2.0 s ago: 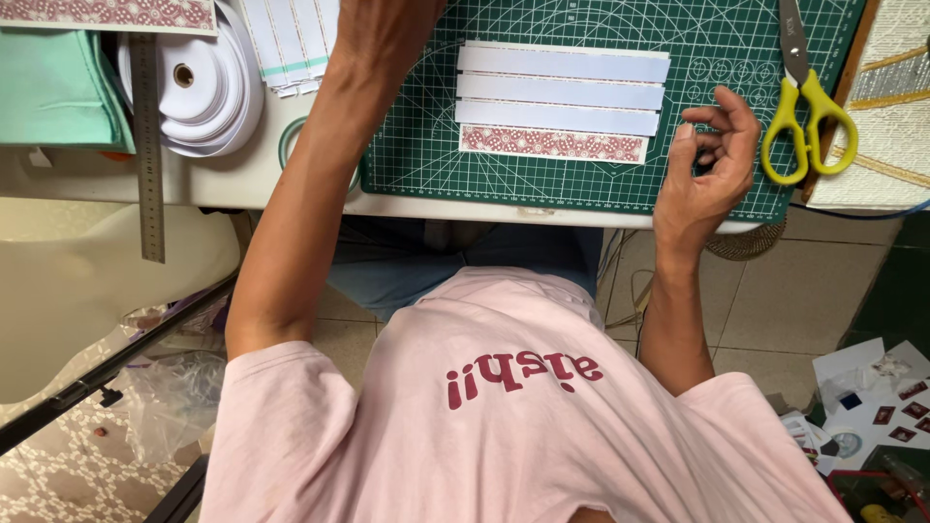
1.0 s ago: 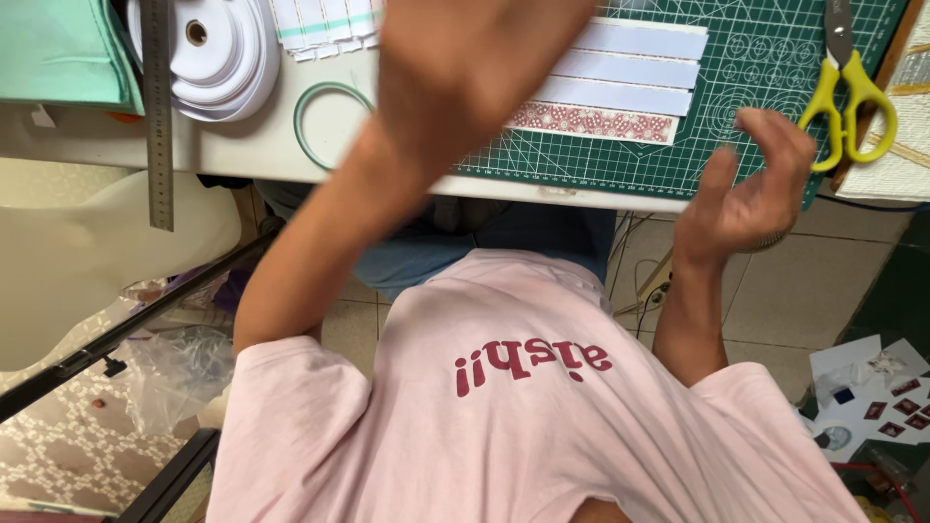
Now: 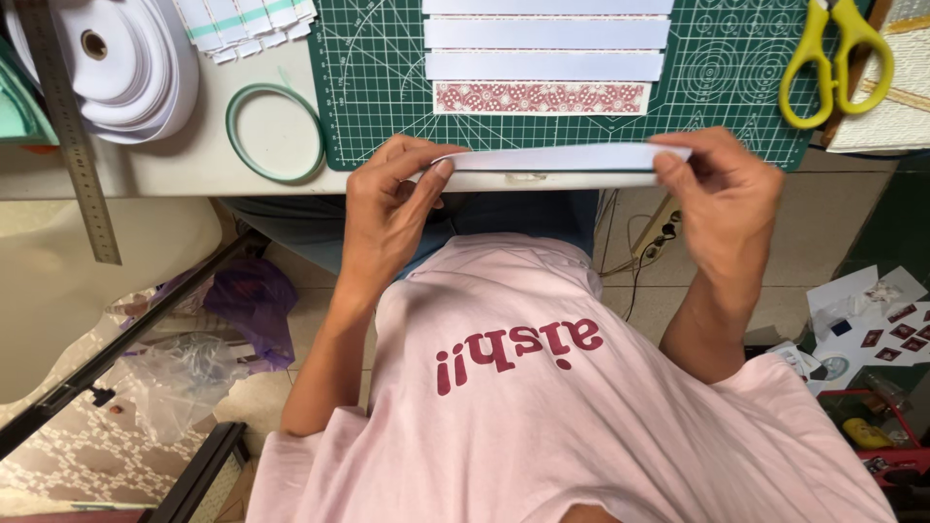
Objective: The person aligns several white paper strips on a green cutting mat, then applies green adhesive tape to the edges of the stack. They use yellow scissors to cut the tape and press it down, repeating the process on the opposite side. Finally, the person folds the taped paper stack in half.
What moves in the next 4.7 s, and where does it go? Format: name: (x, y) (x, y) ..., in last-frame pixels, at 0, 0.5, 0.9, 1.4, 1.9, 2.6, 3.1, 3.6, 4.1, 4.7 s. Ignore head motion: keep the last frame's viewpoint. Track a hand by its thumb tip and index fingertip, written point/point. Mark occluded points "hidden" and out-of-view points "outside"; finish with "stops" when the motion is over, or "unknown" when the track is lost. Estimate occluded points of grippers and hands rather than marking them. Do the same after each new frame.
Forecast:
white paper strip: (564, 157) (555, 106) (553, 101) stops
left hand: (449, 163)/(458, 151) (443, 109)/(441, 94) (441, 100)/(437, 83) (441, 98)/(436, 80) (440, 95)/(434, 76) (437, 97)/(424, 73) stops
right hand: (658, 157)/(659, 141) (673, 110)/(679, 92) (665, 105)/(706, 89) (660, 103)/(709, 86) (656, 100)/(708, 80) (650, 100)/(705, 71) stops

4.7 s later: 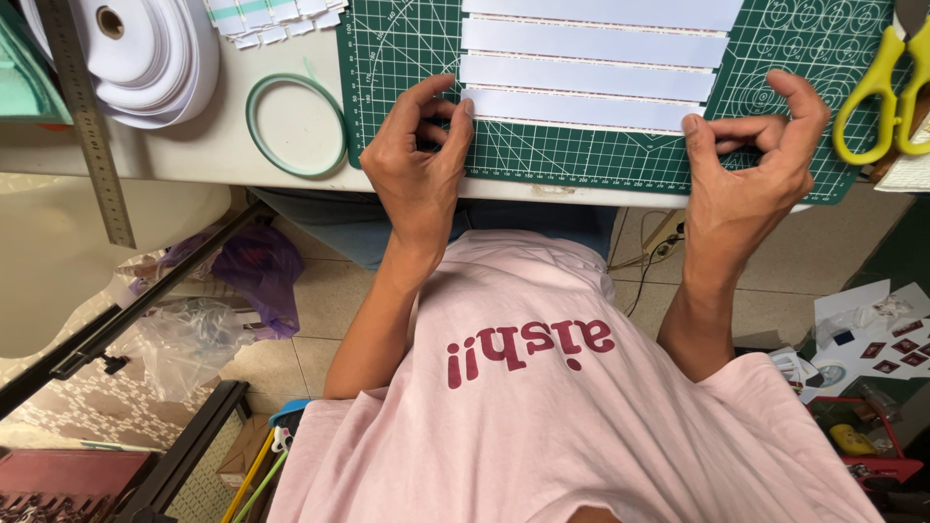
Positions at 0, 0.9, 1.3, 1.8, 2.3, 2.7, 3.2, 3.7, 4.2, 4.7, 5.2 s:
left hand: (467, 102)/(449, 79) (464, 101)/(451, 77) (466, 111)/(452, 88) (512, 161)/(467, 70) (508, 162)/(468, 69) (506, 172)/(469, 72) (496, 171)/(462, 68) (489, 133)/(454, 33) (490, 114)/(455, 13) (481, 76)/(451, 16) (485, 246)/(466, 228)
right hand: (691, 118)/(762, 88) (707, 116)/(754, 93) (710, 114)/(733, 92) (691, 116)/(707, 83) (702, 120)/(706, 90) (704, 120)/(707, 95) (707, 119)/(714, 88) (708, 119)/(713, 90) (715, 109)/(734, 73) (757, 114)/(758, 86) (749, 132)/(747, 100)

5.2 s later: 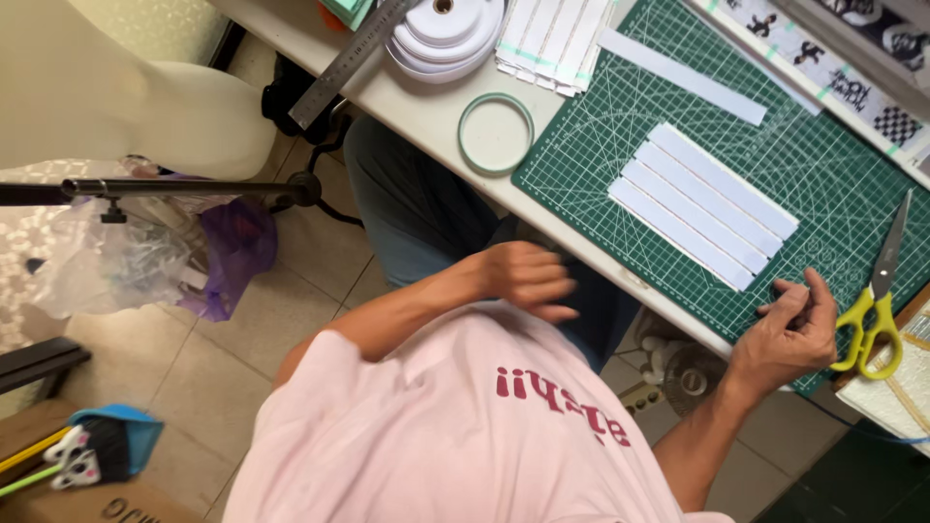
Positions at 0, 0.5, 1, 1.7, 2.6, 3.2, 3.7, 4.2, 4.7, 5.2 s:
green tape roll: (496, 134) (496, 134) (496, 134) (496, 134) (496, 134) (496, 134) (496, 134) (496, 134) (496, 134) (518, 138)
left hand: (567, 301)/(559, 280) (541, 249)/(520, 234) (547, 241)/(543, 220) (589, 261)/(583, 233) (612, 198)/(621, 177) (634, 195)/(641, 175) (624, 205)/(628, 178) (632, 244)/(614, 186) (595, 200)/(570, 167) (543, 173)/(532, 171)
right hand: (801, 296)/(802, 276) (848, 289)/(849, 265) (864, 296)/(859, 279) (871, 278)/(873, 257) (871, 279)/(881, 261) outside outside unknown

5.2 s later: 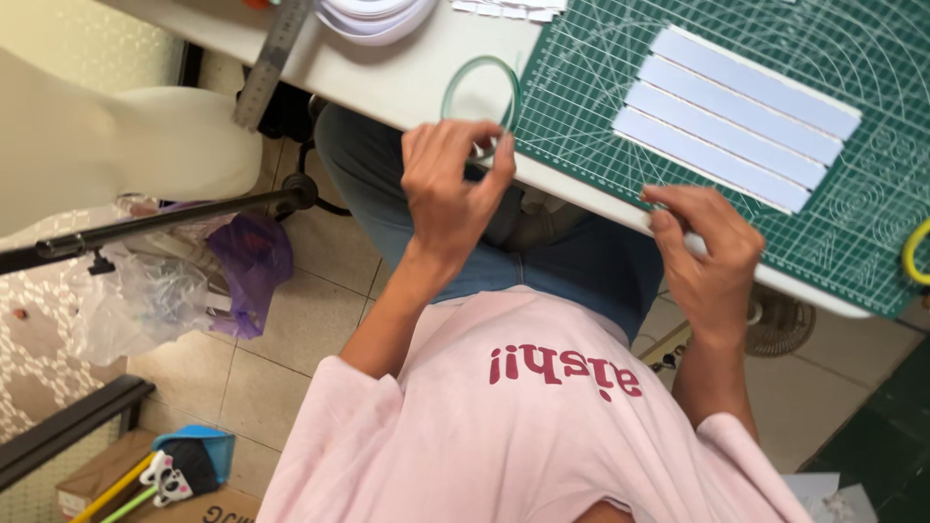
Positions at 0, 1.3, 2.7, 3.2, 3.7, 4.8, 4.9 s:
green tape roll: (481, 105) (563, 200) (571, 328) (572, 357) (552, 378) stops
left hand: (510, 140)/(498, 139) (577, 242)/(569, 221) (577, 371)/(590, 293) (578, 405)/(601, 323) (574, 398)/(610, 267) (579, 398)/(615, 263) (578, 398)/(615, 262)
right hand: (656, 206)/(656, 188) (619, 176)/(616, 167) (624, 279)/(634, 280) (627, 294)/(634, 290) (624, 291)/(630, 285) (630, 284)/(631, 271) (626, 283)/(628, 270)

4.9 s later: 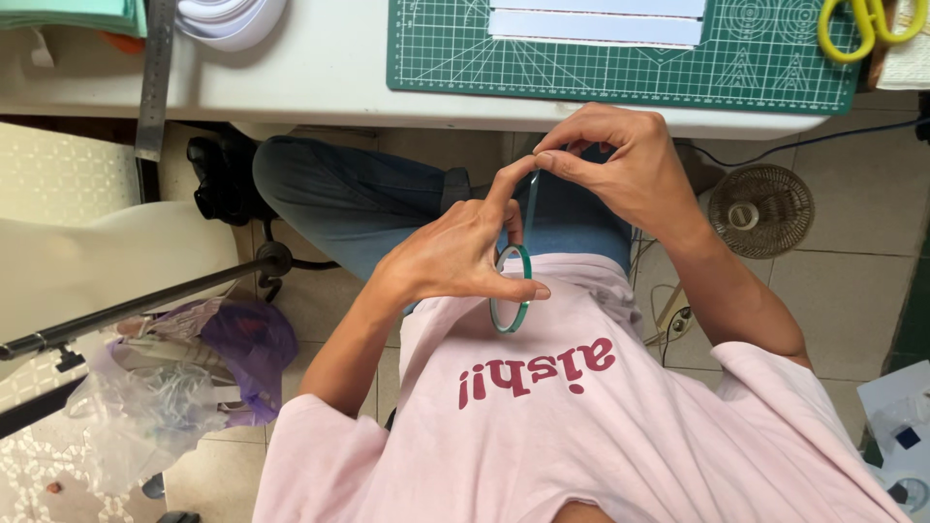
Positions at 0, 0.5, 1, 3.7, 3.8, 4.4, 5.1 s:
green tape roll: (510, 288) (517, 295) (520, 306) (498, 272) (505, 275) (496, 277) (495, 234)
left hand: (539, 295)/(528, 148) (533, 300)/(536, 155) (534, 324)/(538, 153) (517, 281)/(505, 118) (524, 288)/(515, 125) (524, 294)/(515, 150) (518, 237)/(497, 145)
right hand: (542, 161)/(540, 148) (536, 162)/(525, 170) (538, 166)/(532, 174) (746, 85)/(755, 50) (677, 114)/(678, 79) (528, 154)/(525, 141) (507, 90)/(516, 82)

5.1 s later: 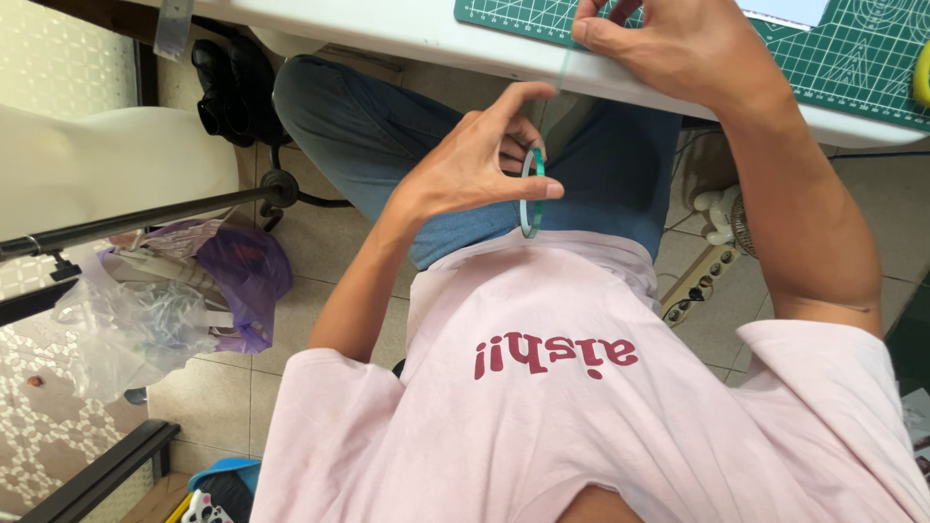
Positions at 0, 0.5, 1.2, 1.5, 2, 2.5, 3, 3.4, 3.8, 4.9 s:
green tape roll: (532, 192) (535, 192) (526, 184) (527, 181) (521, 183) (514, 192) (517, 204) stops
yellow-handled scissors: (923, 76) (923, 76) (923, 76) (923, 76) (923, 76) (923, 76) (923, 76) (800, 151) (694, 216) (653, 225)
left hand: (558, 198)/(550, 93) (552, 210)/(546, 153) (540, 205)/(538, 143) (542, 201)/(542, 135) (537, 199)/(538, 148) (525, 205)/(529, 152) (527, 215)/(532, 170) (523, 206)/(528, 164) (527, 203)/(519, 131) (536, 211)/(546, 137)
right hand: (576, 29)/(585, 22) (559, 28)/(571, 21) (596, 9)/(596, 6) (582, 13)/(588, 7) (597, 31)/outside (596, 46)/outside (884, 94)/(900, 84) (778, 165)/(775, 143) (712, 270)/(679, 210) (682, 267)/(645, 220)

